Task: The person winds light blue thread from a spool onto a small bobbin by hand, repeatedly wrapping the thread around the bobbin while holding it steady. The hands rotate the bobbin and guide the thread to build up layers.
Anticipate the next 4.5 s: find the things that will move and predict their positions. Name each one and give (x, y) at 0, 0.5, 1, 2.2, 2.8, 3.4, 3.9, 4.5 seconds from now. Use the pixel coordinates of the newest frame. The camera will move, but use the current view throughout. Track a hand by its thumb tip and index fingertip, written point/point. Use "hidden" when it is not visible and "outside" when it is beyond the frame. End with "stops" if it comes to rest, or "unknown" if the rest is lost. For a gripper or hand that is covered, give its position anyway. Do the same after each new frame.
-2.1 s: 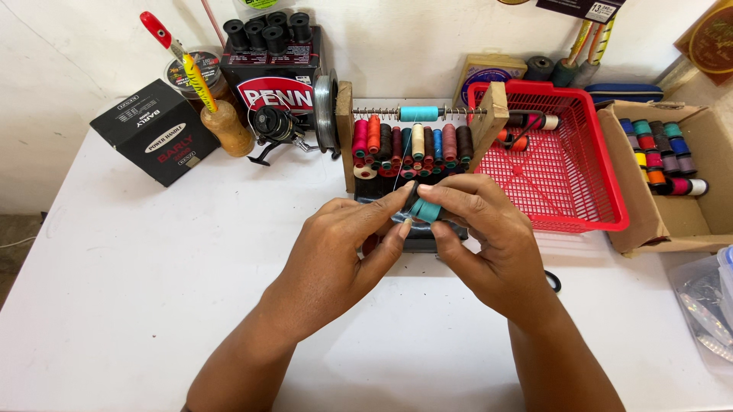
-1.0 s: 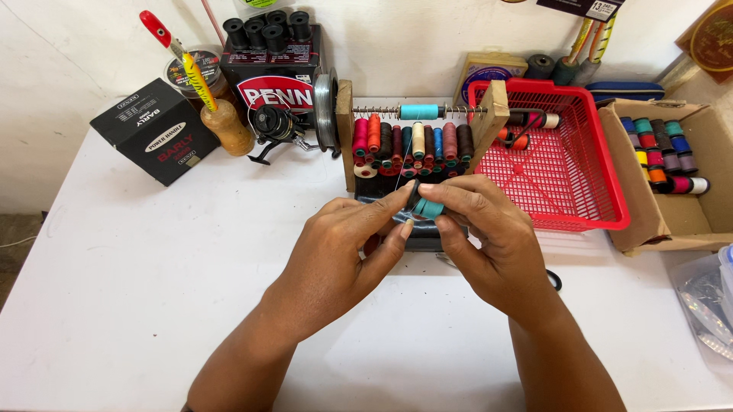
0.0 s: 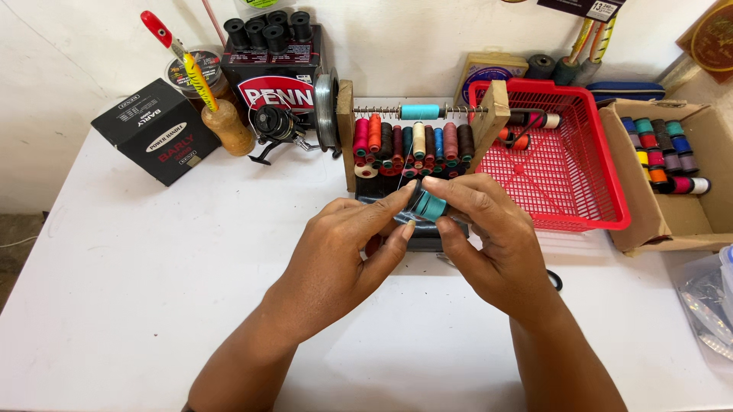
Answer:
right hand: (443, 221)/(430, 181) (439, 223)/(429, 185) (444, 220)/(432, 182) (445, 219)/(431, 204) (444, 218)/(431, 195) (446, 214)/(429, 198) (445, 217)/(435, 190) (446, 216)/(431, 196)

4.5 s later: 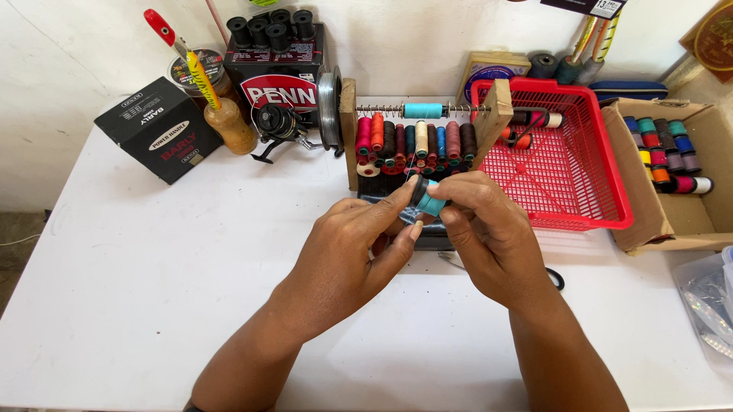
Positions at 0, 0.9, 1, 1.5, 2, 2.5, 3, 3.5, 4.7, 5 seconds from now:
right hand: (449, 214)/(434, 194) (457, 212)/(449, 192) (455, 213)/(447, 193) (454, 212)/(450, 190) (453, 215)/(453, 187) (455, 213)/(441, 189) (458, 207)/(433, 186) (445, 215)/(439, 181) (443, 214)/(435, 176) (451, 207)/(435, 184)

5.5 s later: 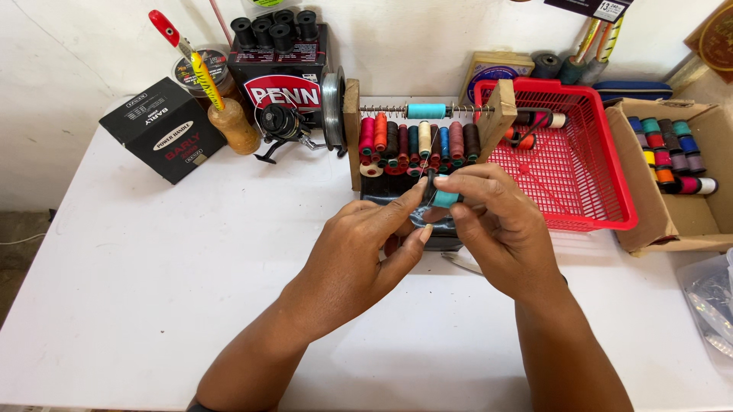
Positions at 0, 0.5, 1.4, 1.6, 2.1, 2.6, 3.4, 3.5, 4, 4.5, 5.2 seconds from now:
black bobbin with light blue thread: (444, 195) (448, 190) (462, 187) (460, 194) (448, 255) (442, 212) (495, 158) (494, 158) (470, 188) (429, 252) (436, 207)
left hand: (426, 235)/(433, 181) (428, 233)/(434, 178) (418, 213)/(416, 215) (417, 212)/(417, 211) (396, 196)/(399, 194) (373, 213)/(373, 219) (404, 227)/(406, 228) (406, 223)/(409, 223) (400, 205)/(405, 207) (379, 183)/(382, 189) (385, 229)/(391, 227)
right hand: (455, 208)/(440, 183) (452, 210)/(444, 174) (477, 198)/(476, 172) (477, 206)/(473, 178) (468, 269)/(453, 230) (450, 238)/(450, 208) (496, 180)/(513, 148) (497, 180)/(514, 149) (483, 209)/(485, 175) (447, 269)/(432, 236) (447, 230)/(446, 197)

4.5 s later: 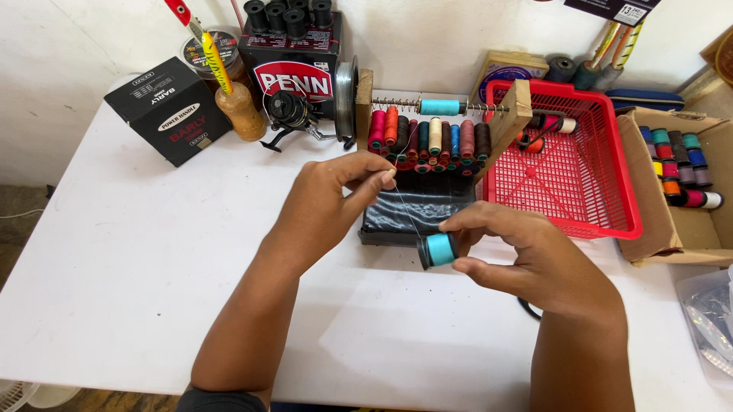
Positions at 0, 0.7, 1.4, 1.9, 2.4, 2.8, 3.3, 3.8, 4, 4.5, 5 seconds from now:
black bobbin with light blue thread: (438, 250) (447, 204) (484, 173) (480, 190) (464, 215) (435, 264) (441, 218) (449, 202) (456, 195) (477, 178) (484, 190)
left hand: (391, 177)/(394, 183) (396, 223)/(402, 222) (407, 230)/(410, 234) (412, 210)/(413, 216) (409, 204)/(411, 205) (395, 187)/(399, 188) (386, 207)/(387, 207) (385, 233)/(390, 233) (386, 239)/(388, 240) (392, 242)/(389, 253) (403, 221)/(405, 228)
right hand: (455, 267)/(441, 233) (456, 228)/(457, 195) (487, 194)/(503, 163) (494, 210)/(500, 178) (483, 235)/(478, 199) (454, 287)/(440, 248) (450, 245)/(449, 216) (454, 228)/(462, 194) (459, 222)/(466, 188) (481, 203)/(496, 173) (496, 213)/(506, 179)

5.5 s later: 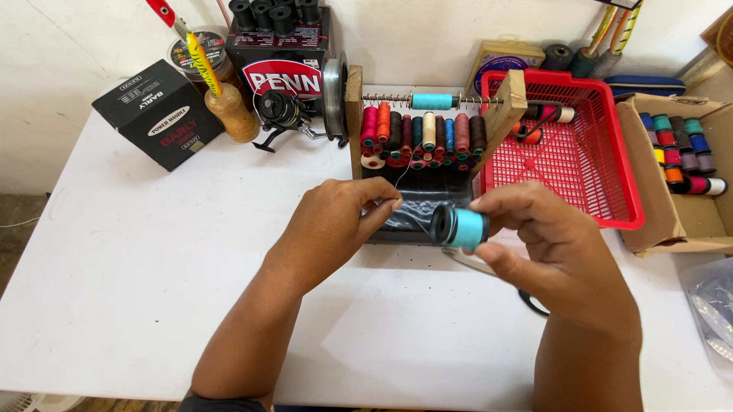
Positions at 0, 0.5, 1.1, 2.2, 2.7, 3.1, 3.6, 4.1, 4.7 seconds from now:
black bobbin with light blue thread: (460, 228) (439, 235) (454, 188) (466, 193) (444, 260) (437, 212) (454, 184) (469, 175) (459, 207)
left hand: (395, 203)/(397, 207) (385, 193)/(387, 193) (384, 234)/(384, 237) (395, 219)/(396, 224) (400, 207)/(399, 211) (393, 216)/(393, 221) (394, 233)/(392, 237) (403, 222)/(405, 228) (404, 210)/(409, 212)
right hand: (483, 250)/(477, 208) (447, 258)/(445, 233) (458, 214)/(467, 185) (478, 216)/(487, 182) (467, 283)/(455, 244) (448, 237)/(449, 215) (457, 209)/(468, 182) (476, 197)/(491, 168) (475, 234)/(478, 194)

